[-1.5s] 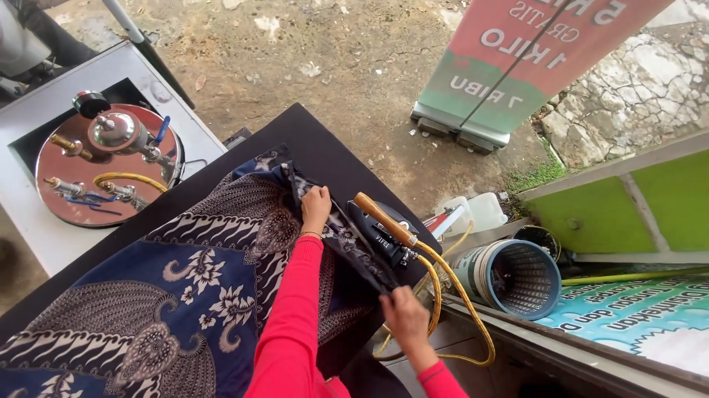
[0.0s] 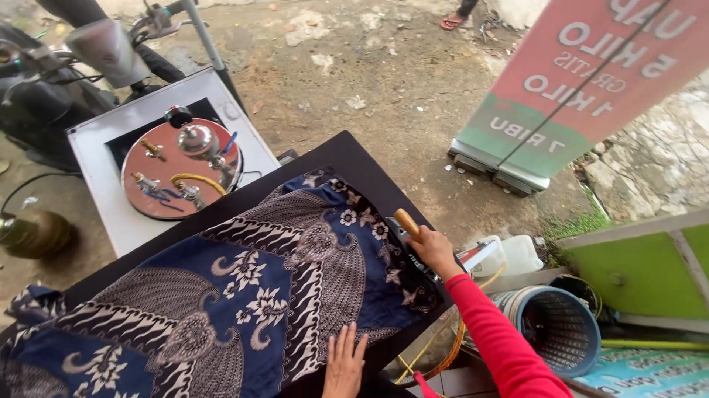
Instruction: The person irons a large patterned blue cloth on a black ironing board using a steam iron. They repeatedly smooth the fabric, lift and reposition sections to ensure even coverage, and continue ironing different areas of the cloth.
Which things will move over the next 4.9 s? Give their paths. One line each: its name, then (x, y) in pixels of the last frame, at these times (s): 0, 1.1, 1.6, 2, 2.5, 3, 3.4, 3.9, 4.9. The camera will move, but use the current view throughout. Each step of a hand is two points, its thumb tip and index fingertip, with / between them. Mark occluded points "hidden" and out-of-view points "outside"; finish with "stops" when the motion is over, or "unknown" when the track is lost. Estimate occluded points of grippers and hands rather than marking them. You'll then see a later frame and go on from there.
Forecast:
steam iron with wooden handle: (414, 243) (334, 292) (377, 235) (380, 256) (400, 317) (401, 280) (403, 283) (362, 309) (227, 356)
left hand: (360, 360)/(366, 332) (290, 389)/(292, 387) (321, 371)/(324, 365) (332, 367)/(335, 364) (334, 366)/(334, 365) (335, 367)/(336, 364) (335, 367)/(337, 365) (300, 365)/(291, 355) outside
right hand: (406, 240)/(421, 239) (330, 288)/(341, 281) (385, 226)/(386, 222) (387, 249)/(387, 244) (409, 327)/(409, 321) (416, 279)/(413, 272) (417, 276)/(413, 270) (364, 304)/(365, 297) (222, 364)/(229, 353)

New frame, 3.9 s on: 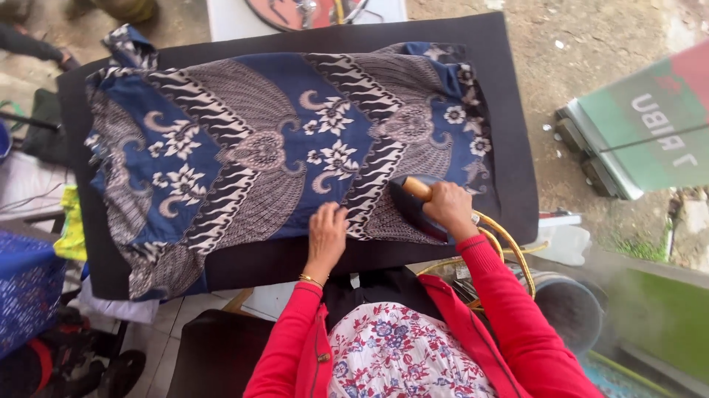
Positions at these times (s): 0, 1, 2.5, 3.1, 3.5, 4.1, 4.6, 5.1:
blue patterned batik garment: (286, 148) (286, 148) (308, 150) (302, 154) (297, 152) (297, 155) (295, 152) (301, 151)
steam iron with wooden handle: (424, 206) (288, 182) (128, 206) (189, 208) (235, 218) (316, 192) (263, 186) (210, 141)
left hand: (347, 222)/(343, 211) (151, 192)/(136, 184) (141, 260)/(157, 268) (143, 264)/(155, 266) (136, 265)/(148, 266) (127, 260)/(139, 263) (105, 219)/(114, 228) (107, 222)/(115, 228)
right hand: (431, 201)/(433, 197) (284, 186)/(291, 181) (117, 226)/(120, 219) (192, 226)/(185, 217) (236, 234)/(236, 230) (315, 207)/(316, 193) (259, 197)/(263, 191) (205, 154)/(208, 151)

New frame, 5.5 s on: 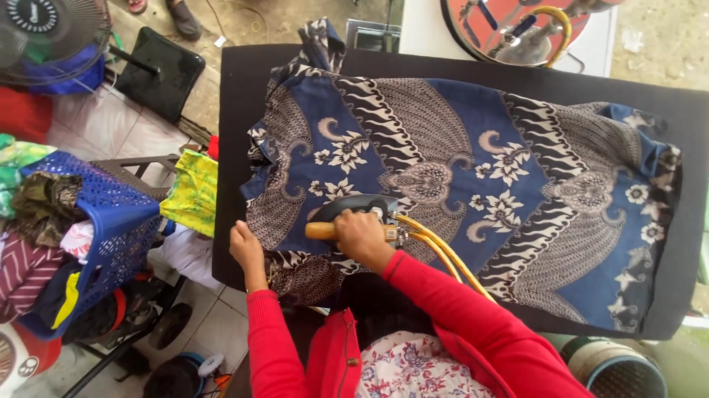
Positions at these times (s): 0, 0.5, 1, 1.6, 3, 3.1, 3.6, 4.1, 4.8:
blue patterned batik garment: (449, 188) (454, 187) (455, 183) (455, 185) (428, 178) (428, 178) (428, 178) (428, 178) (438, 182)
steam iron with wooden handle: (352, 222) (273, 192) (265, 178) (318, 212) (543, 262) (542, 288) (656, 257) (627, 318) (629, 331)
left hand: (239, 221)/(246, 228) (255, 242)/(260, 246) (254, 243)/(262, 246) (247, 245)/(260, 251) (349, 267)/(349, 264) (353, 267)/(351, 266) (389, 271)/(383, 272) (385, 264)/(379, 266) (375, 256)/(371, 262)
right hand: (345, 241)/(346, 232) (255, 201)/(255, 201) (242, 183)/(241, 184) (309, 227)/(307, 222) (540, 270)/(543, 263) (537, 299)/(539, 292) (673, 254)/(675, 250) (629, 328)/(628, 322) (642, 334)/(642, 331)

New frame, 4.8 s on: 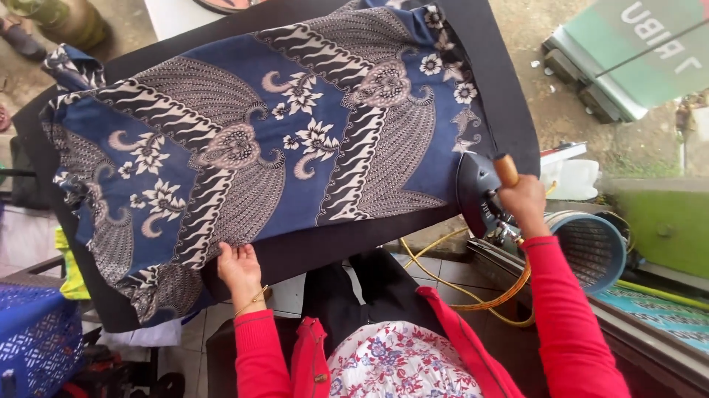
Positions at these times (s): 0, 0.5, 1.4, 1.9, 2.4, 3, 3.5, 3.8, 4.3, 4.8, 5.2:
blue patterned batik garment: (264, 144) (247, 182) (278, 176) (236, 193) (311, 301) (295, 246) (287, 215) (270, 200) (264, 166) (274, 163) (282, 168)
steam iron with wooden handle: (487, 193) (485, 116) (476, 93) stops
left hand: (219, 238)/(224, 246) (181, 322)/(187, 320) (110, 259)/(104, 266) (27, 373)/(23, 364) outside (110, 330)/(113, 295) (98, 195)/(68, 198) (32, 209)/(7, 195) (73, 105)/(43, 98) (50, 104)/(38, 94) (38, 183)/(32, 175)
right hand: (503, 191)/(506, 188) (506, 110)/(512, 104) (439, 181)/(472, 174) (419, 226)/(426, 217) (558, 129)/(559, 123) (493, 166)/(493, 144) (425, 54)/(460, 49) (420, 25)/(458, 13) outside (436, 164)/(440, 156) (453, 187)/(456, 188)

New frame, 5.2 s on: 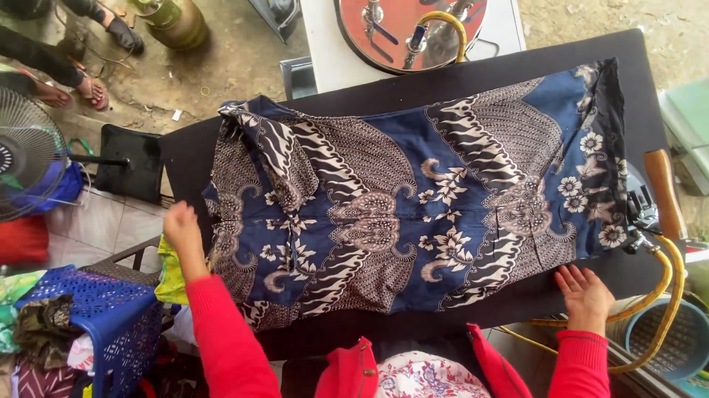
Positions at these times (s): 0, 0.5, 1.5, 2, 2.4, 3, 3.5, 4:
blue patterned batik garment: (399, 216) (399, 208) (415, 211) (407, 201) (417, 214) (409, 221) (408, 224) (412, 219)
left hand: (190, 209)/(185, 202) (238, 307)/(238, 302) (241, 295)/(253, 275) outside (256, 316)/(258, 326) (247, 346)/(245, 349) (219, 202)/(214, 193) (207, 161)/(200, 165)
right hand: (587, 272)/(583, 270) (573, 241)/(572, 250) (640, 262)/(652, 258) (639, 270)/(652, 266) (670, 264)/(693, 263) (658, 309)/(672, 289) (624, 84)/(619, 88) (638, 54)/(640, 47)

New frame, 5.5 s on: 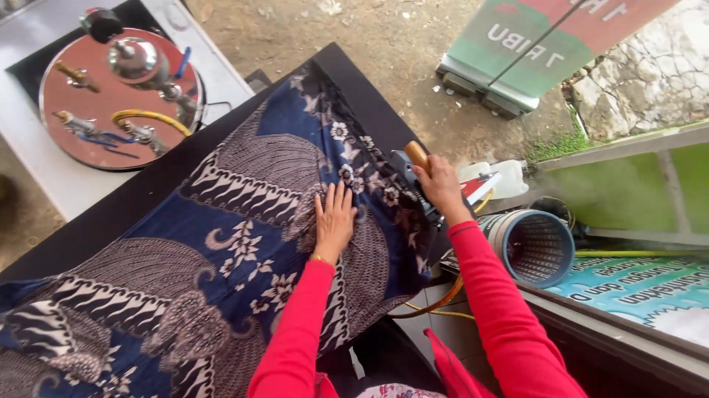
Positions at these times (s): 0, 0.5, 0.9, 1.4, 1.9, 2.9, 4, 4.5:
blue patterned batik garment: (219, 298) (232, 294) (234, 295) (231, 300) (235, 299) (228, 297) (256, 289) (274, 286)
steam iron with wooden handle: (421, 179) (424, 184) (424, 184) (424, 184) (424, 184) (429, 199) (187, 296) (88, 298)
left hand: (357, 211)/(350, 191) (362, 166)/(355, 168) (370, 150)/(365, 156) (368, 150)/(365, 157) (369, 151)/(369, 155) (329, 351)/(332, 354) outside outside
right hand: (413, 168)/(426, 162) (426, 235)/(435, 237) (430, 244)/(438, 249) (451, 277)/(453, 267) (464, 261)/(471, 267) (422, 177)/(437, 179) (187, 305)/(181, 293) (81, 309)/(81, 300)

